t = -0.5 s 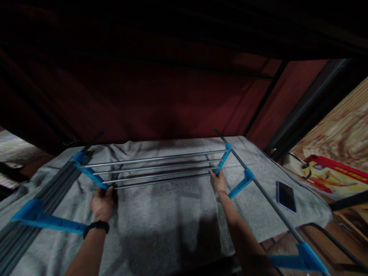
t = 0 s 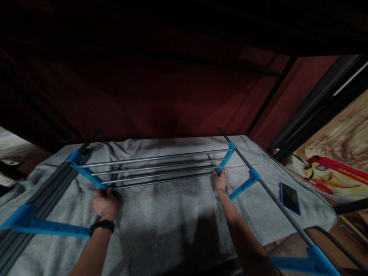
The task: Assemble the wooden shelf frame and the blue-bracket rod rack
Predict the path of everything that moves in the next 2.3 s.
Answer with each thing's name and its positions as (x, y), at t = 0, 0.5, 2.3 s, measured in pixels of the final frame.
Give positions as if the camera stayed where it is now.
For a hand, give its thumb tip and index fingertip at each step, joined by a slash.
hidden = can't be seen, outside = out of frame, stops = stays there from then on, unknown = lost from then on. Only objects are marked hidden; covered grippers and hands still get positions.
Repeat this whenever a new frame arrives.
left hand: (113, 188)/(110, 191) (106, 189)/(92, 184) (89, 148)/(96, 158)
right hand: (215, 172)/(217, 170) (222, 172)/(228, 164) (164, 161)/(164, 160)

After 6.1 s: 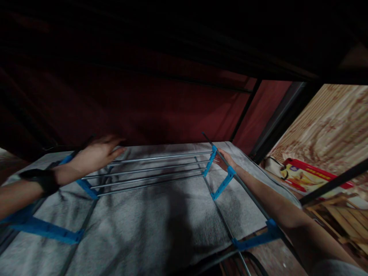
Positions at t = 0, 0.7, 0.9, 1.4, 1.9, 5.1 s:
metal rod rack with blue brackets: (158, 173) (154, 175) (151, 174) (149, 175) (145, 175) (146, 178)
right hand: (217, 150)/(216, 154) (212, 148)/(210, 150) (211, 149)/(209, 150) (208, 151)/(206, 152) (207, 150)/(206, 152) (209, 151)/(206, 155)

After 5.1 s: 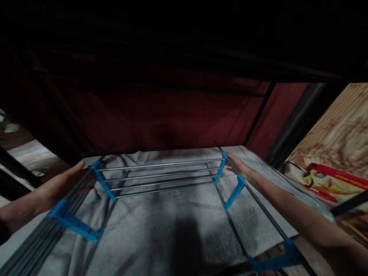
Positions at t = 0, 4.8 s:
metal rod rack with blue brackets: (170, 179) (174, 168)
left hand: (91, 159)/(99, 166) (112, 167)/(117, 167)

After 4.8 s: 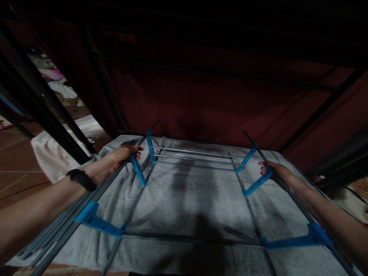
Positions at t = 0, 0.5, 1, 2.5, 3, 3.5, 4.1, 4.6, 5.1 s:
left hand: (139, 148)/(143, 149) (138, 146)/(142, 148) (139, 147)/(144, 148) (139, 145)/(144, 152) (141, 152)/(139, 152) (143, 156)/(138, 149) (187, 172)/(191, 168) (191, 182)/(196, 180) (190, 207)/(197, 204)

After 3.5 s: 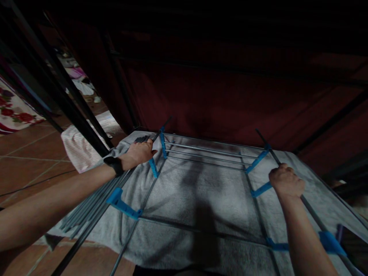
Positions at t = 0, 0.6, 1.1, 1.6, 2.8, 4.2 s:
left hand: (157, 152)/(152, 145) (198, 169)/(202, 165) (201, 178)/(206, 177) (199, 201)/(205, 199) (197, 206)/(202, 202) (197, 197)/(198, 198)
right hand: (279, 171)/(281, 170) (272, 171)/(279, 166) (230, 209)/(229, 199) (229, 214)/(229, 205) (232, 212)/(229, 203) (231, 204)/(230, 205)

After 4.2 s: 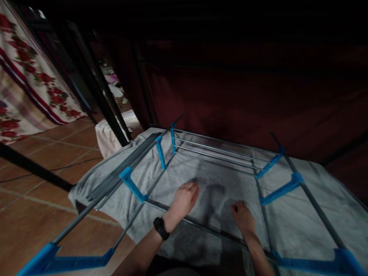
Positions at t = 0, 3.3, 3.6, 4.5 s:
gray metal rod: hidden (195, 151) (203, 155) (197, 183)
left hand: (198, 190)/(200, 193) (197, 152)/(201, 156) (202, 153)/(204, 157) (207, 189)/(206, 189)
right hand: (235, 207)/(234, 208) (236, 207)/(234, 205) (240, 209)/(240, 207) (255, 209)/(257, 210)

